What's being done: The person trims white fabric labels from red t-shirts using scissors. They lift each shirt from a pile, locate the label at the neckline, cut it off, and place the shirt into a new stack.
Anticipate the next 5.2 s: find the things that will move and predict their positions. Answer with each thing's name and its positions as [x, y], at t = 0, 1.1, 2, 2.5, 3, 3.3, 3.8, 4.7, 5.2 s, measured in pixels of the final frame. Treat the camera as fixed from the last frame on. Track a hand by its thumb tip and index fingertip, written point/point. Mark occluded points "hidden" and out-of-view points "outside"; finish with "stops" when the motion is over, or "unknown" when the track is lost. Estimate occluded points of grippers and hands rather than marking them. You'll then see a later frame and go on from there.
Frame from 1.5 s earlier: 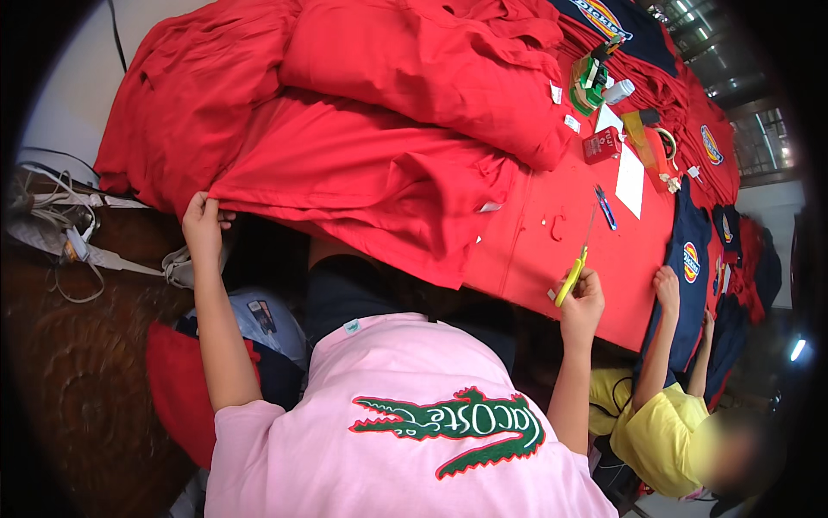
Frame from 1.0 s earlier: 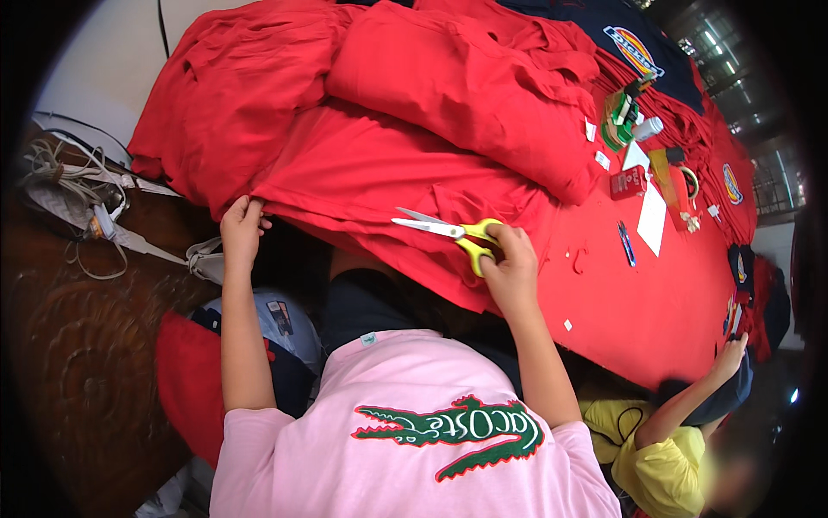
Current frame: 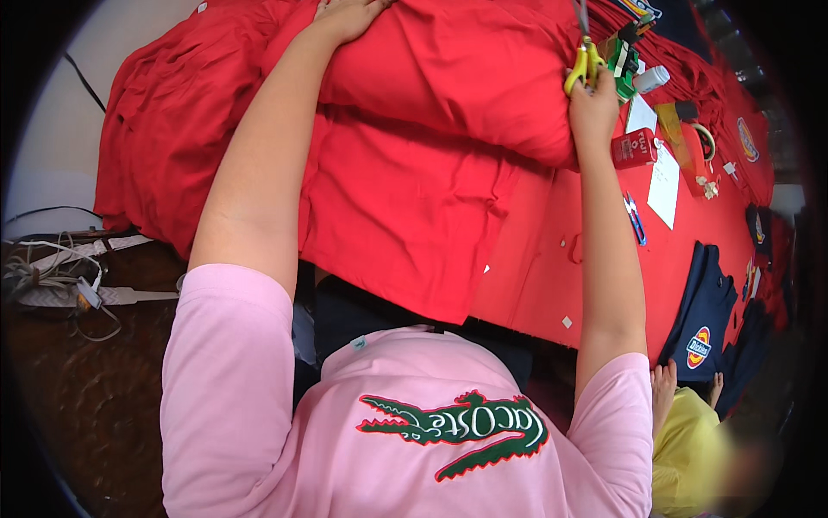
yellow-handled scissors: [586, 52] [575, 311] [557, 309] [467, 315] [467, 304] [457, 302] [449, 298] [450, 291] [443, 287]
red t-shirt: [453, 65] [430, 58] stops
red t-shirt: [401, 214] [370, 224] [375, 215] [360, 194] [362, 204] [358, 205] [353, 203] stops
left hand: [382, 6]/outside [207, 217]/[210, 208] [298, 195]/[294, 185] [389, 235]/[389, 222] [406, 265]/[399, 221] [405, 272]/[393, 218] [412, 277]/[385, 214] [410, 273]/[372, 212] [402, 268]/[363, 211]
right hand: [571, 72]/[591, 65] [548, 321]/[560, 311] [539, 330]/[537, 322] [473, 339]/[489, 333] [466, 333]/[495, 317] [462, 330]/[488, 312] [453, 328]/[481, 310] [458, 317]/[481, 312] [455, 312]/[475, 305]

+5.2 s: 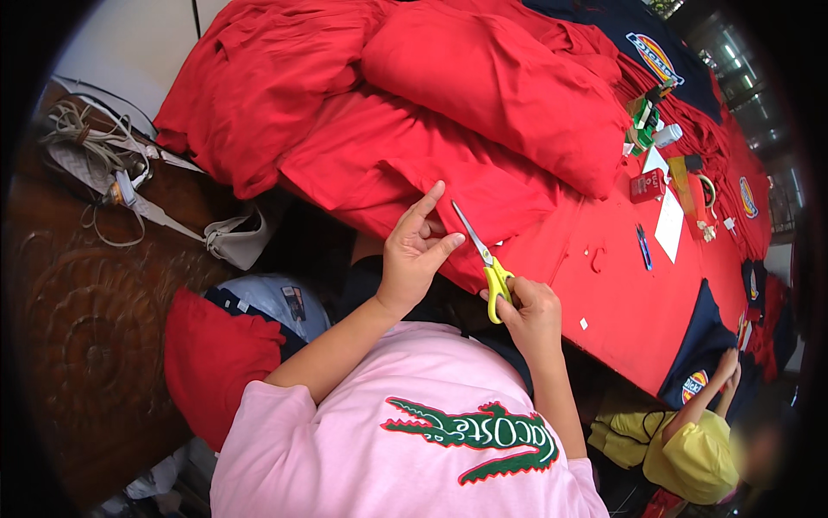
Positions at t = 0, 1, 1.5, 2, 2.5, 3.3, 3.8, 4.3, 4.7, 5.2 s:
yellow-handled scissors: [490, 264] [582, 275] [572, 261] [416, 213] [396, 196] [618, 296] [626, 311] stops
red t-shirt: [424, 175] [438, 195] [445, 193] [447, 170] [441, 167] [435, 194] [448, 195] [447, 202] stops
stack of red t-shirts: [498, 93] [498, 93] [498, 93] [498, 93] [498, 93] [498, 93] [498, 93] [498, 93] [506, 101] [517, 93]
left hand: [459, 241]/[436, 184] [332, 184]/[283, 155] [341, 193]/[302, 155] [344, 173]/[333, 147] [346, 177]/[330, 147] [264, 168]/[267, 167] [346, 187]/[354, 161] [405, 78]/[411, 70] [505, 52]/[486, 52] [486, 96]/[536, 57]
right hand: [491, 296]/[509, 293] [568, 292]/[575, 296] [558, 277]/[561, 285] [436, 246]/[454, 230] [414, 228]/[431, 214] [615, 324]/[625, 324] [535, 308]/[555, 286] [608, 217]/[616, 188] [570, 127]/[581, 93] [589, 162]/[593, 136]

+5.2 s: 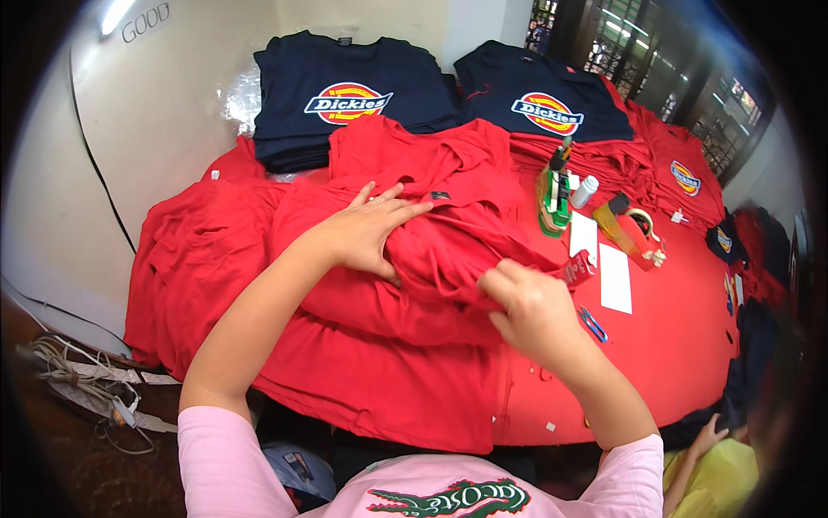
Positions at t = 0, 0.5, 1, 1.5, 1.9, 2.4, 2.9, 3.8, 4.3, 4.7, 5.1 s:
stack of red t-shirts: [414, 265] [398, 323] [391, 307] [391, 304] [390, 314] [405, 331] [406, 297] [408, 287] [409, 328] [401, 324] [395, 311]
left hand: [389, 275]/[424, 209] [335, 379]/[358, 364] [318, 337]/[329, 280] [334, 348]/[360, 318] [323, 453]/[332, 409] [220, 383]/[231, 370] [340, 301]/[346, 274] [377, 318]/[387, 296] [228, 80]/[244, 53] [274, 407]/[289, 387] [281, 329]/[270, 309]
right hand: [497, 312]/[492, 291] [483, 369]/[490, 355] [481, 144]/[479, 136] [451, 348]/[434, 305] [499, 357]/[483, 320] [593, 392]/[572, 376] [495, 292]/[485, 239] [481, 276]/[446, 244] [650, 86]/[643, 47] [517, 444]/[501, 424] [484, 378]/[492, 340]

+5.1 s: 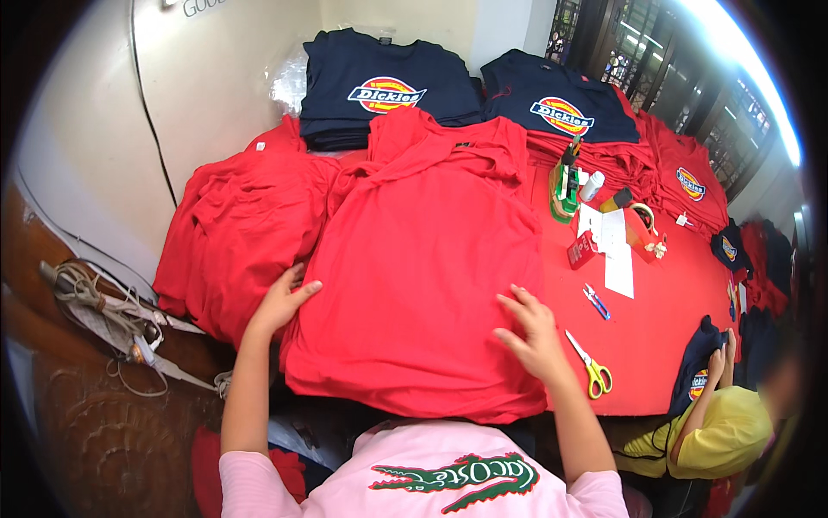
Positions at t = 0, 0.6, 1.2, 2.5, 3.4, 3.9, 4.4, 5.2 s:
stack of red t-shirts: [420, 272] [432, 266] [455, 279] [311, 479] [440, 301] [437, 294] [423, 278] [413, 290]
red t-shirt: hidden hidden hidden hidden [443, 294] [432, 290] [430, 271] [432, 295]
left hand: [314, 283]/[303, 268] [380, 309]/[376, 278] [383, 309]/[393, 295] [254, 190]/[219, 171] [375, 286]/[353, 256] [328, 309]/[315, 299] [337, 245]/[323, 217] [416, 381]/[421, 364]
right hand: [497, 335]/[505, 301] [488, 287]/[507, 254] [437, 319]/[440, 286] outside/[494, 483] [530, 312]/[526, 293] [578, 348]/[583, 335] [523, 379]/[535, 370] [586, 378]/[588, 371]

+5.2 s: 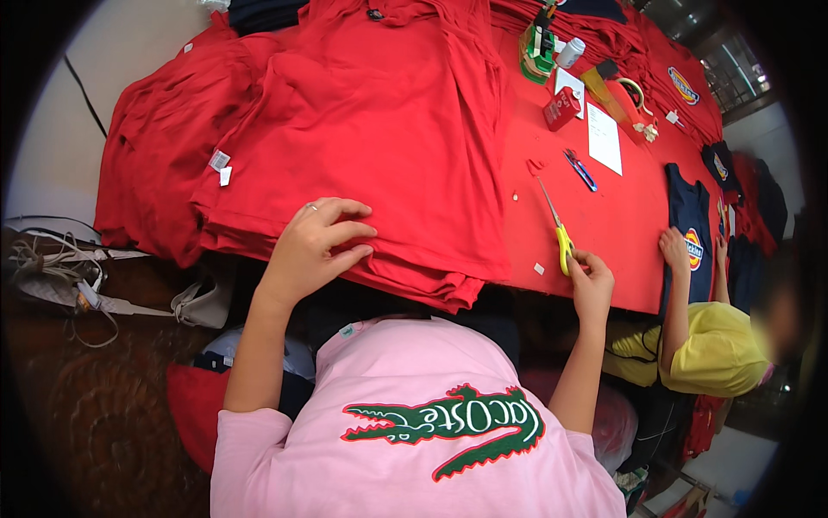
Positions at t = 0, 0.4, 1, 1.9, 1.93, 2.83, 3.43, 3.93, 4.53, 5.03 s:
yellow-handled scissors: [560, 232] [595, 202] [524, 200] [477, 188] [460, 206] [404, 189] [289, 206] [280, 208] [280, 207] [516, 187]
red t-shirt: [375, 145] [370, 133] [364, 142] [349, 143] [356, 138] [357, 134] [347, 122] [343, 124] [339, 125] [362, 147]
left hand: [365, 254]/[368, 232] [306, 183]/[303, 176] [393, 246]/[408, 223] [283, 233]/[284, 223] [264, 234]/[263, 224] [258, 210]/[231, 191] [257, 214]/[220, 189] [260, 213]/[210, 190] [244, 211]/[207, 190] [224, 229]/[213, 210]
right hand: [572, 258]/[573, 251] [594, 241]/[584, 229] [514, 244]/[513, 229] [473, 225]/[487, 200] [458, 229]/[474, 198] [438, 218]/[446, 202] [335, 221]/[337, 198] [323, 223]/[329, 202] [318, 225]/[329, 204] [493, 236]/[515, 201]

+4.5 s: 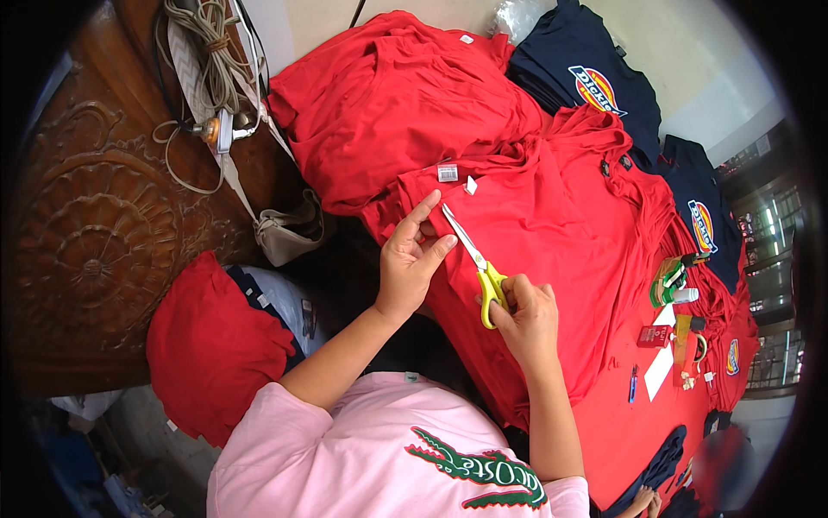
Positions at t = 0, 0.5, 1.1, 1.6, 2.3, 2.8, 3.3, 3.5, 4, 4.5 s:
yellow-handled scissors: [484, 269] [613, 381] [694, 343] [529, 410] [612, 450] [564, 424] [535, 422] [551, 439] [713, 360] [533, 428]
red t-shirt: [543, 240] [536, 264] [591, 246] [590, 234] [590, 234] [590, 234] [590, 234] [590, 234] hidden hidden
red t-shirt: hidden hidden [495, 298] [495, 298] [495, 299] [490, 290] [487, 291] [488, 282] [593, 224] [579, 233]
left hand: [454, 242]/[437, 192] [399, 223]/[406, 199] [526, 98]/[528, 102] [382, 212]/[387, 204] [413, 200]/[409, 177] [378, 134]/[386, 126] [390, 170]/[388, 150] [380, 170]/[381, 151] [541, 111]/[536, 83] [412, 257]/[421, 264]
right hand: [485, 301]/[508, 296] [573, 395]/[599, 383] [671, 360]/[682, 353] [540, 422]/[553, 406] [585, 448]/[601, 442] [542, 434]/[563, 422] [533, 426]/[544, 419] [540, 438]/[554, 432] [698, 356]/[705, 352] [516, 430]/[545, 411]

